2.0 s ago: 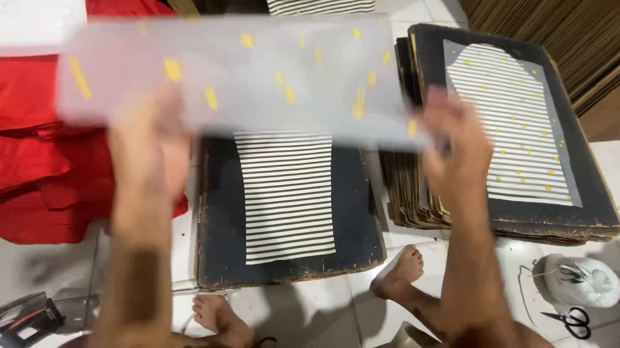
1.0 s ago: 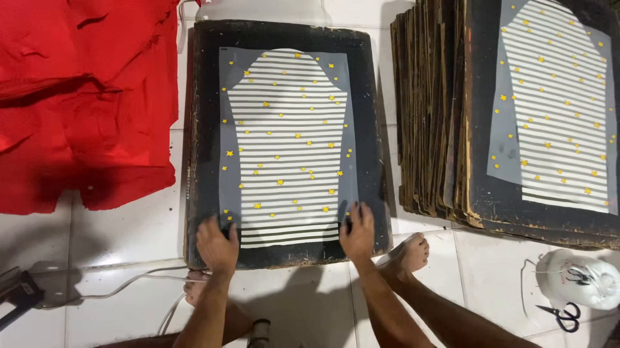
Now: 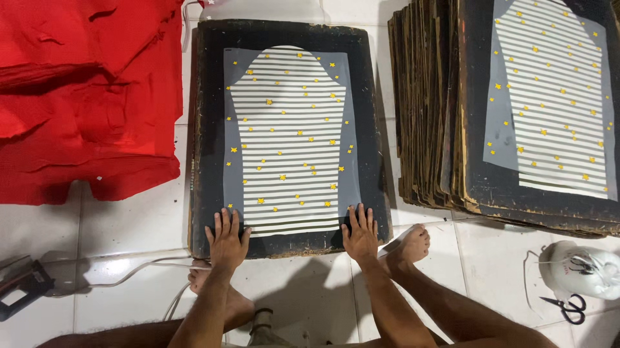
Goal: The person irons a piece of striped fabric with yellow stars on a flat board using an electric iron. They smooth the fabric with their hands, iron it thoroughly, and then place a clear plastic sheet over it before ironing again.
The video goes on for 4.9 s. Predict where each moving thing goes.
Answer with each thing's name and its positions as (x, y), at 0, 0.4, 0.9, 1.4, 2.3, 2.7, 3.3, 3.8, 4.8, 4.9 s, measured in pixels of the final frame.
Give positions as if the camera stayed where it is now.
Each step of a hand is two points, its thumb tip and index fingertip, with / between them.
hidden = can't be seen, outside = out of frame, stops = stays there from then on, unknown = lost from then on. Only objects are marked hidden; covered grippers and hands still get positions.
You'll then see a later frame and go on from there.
left hand: (252, 232)/(236, 213) (248, 233)/(238, 214) (247, 232)/(233, 213) (246, 230)/(236, 210) (247, 227)/(234, 210) (250, 225)/(230, 208) (241, 221)/(223, 206) stops
right hand: (344, 230)/(352, 212) (345, 230)/(354, 212) (348, 230)/(356, 212) (344, 238)/(350, 218) (341, 243)/(348, 221) (342, 239)/(348, 221) (337, 237)/(343, 219) (343, 171)/(350, 163) (346, 210)/(358, 196) (333, 229)/(344, 210)

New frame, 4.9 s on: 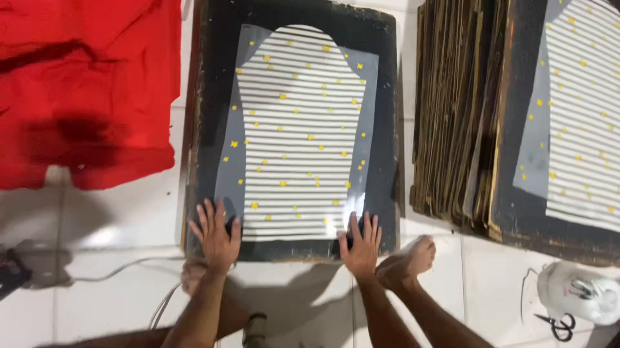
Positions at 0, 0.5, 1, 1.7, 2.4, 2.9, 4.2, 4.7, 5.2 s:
right hand: (339, 238)/(352, 219) (341, 238)/(353, 217) (341, 241)/(353, 220) (339, 242)/(351, 222) (346, 123)/(380, 111) (347, 234)/(362, 217) (336, 237)/(351, 219) (336, 238)/(351, 219) (341, 242)/(353, 222)

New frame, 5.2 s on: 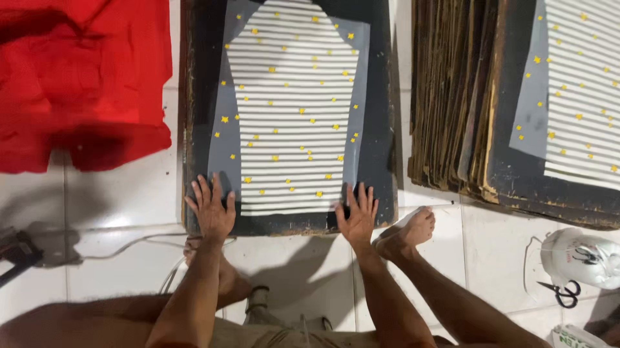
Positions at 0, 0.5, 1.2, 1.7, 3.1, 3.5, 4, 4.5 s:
left hand: (233, 197)/(215, 178) (232, 199)/(220, 181) (237, 199)/(219, 180) (234, 195)/(216, 177) (247, 202)/(230, 183) stops

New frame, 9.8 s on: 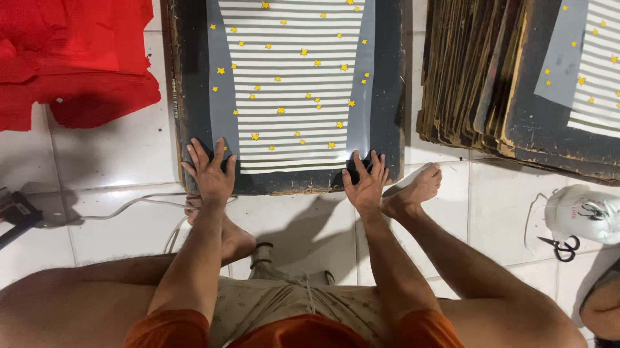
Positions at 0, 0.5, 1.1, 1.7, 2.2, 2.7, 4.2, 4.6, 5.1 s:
electric iron: (16, 216) (16, 216) (16, 216) (16, 216) (16, 216) (16, 216) outside (1, 193) (237, 134)
left hand: (235, 159)/(222, 141) (235, 159)/(223, 143) (237, 158)/(221, 142) (240, 162)/(223, 142) (239, 161)/(221, 142) (239, 161)/(222, 142) outside/(0, 235) (41, 197)/(61, 215) (285, 211)/(283, 207)
right hand: (343, 176)/(355, 157) (344, 176)/(355, 159) (342, 176)/(353, 154) (343, 176)/(352, 154) (343, 176)/(351, 156) (343, 176)/(351, 156) (323, 148)/(319, 136) (156, 217)/(130, 182) (248, 135)/(257, 108)

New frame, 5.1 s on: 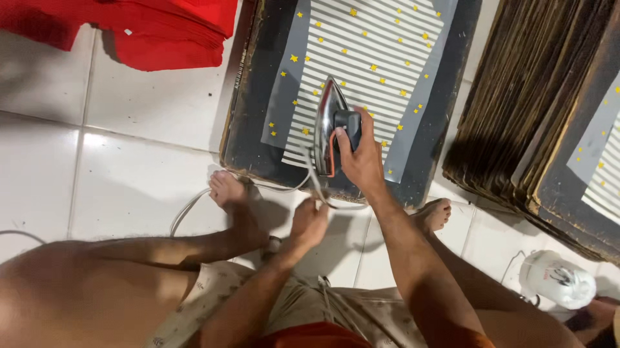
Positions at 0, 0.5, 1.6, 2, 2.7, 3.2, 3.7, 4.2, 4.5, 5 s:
electric iron: (335, 126) (314, 112) (315, 111) (316, 105) (312, 109) (313, 109) (312, 105) stops
left hand: (324, 209)/(319, 205) (320, 204)/(317, 193) (343, 256)/(327, 258) (288, 144)/(292, 115) (286, 134)/(289, 116) (286, 135)/(290, 115) stops
right hand: (342, 130)/(355, 107) (316, 109)/(327, 102) (315, 110)/(331, 97) (315, 107)/(326, 104) (310, 118)/(321, 112) (311, 117)/(322, 111) (311, 116)/(323, 107) (313, 116)/(322, 108) (309, 118)/(317, 112) (311, 113)/(321, 106)

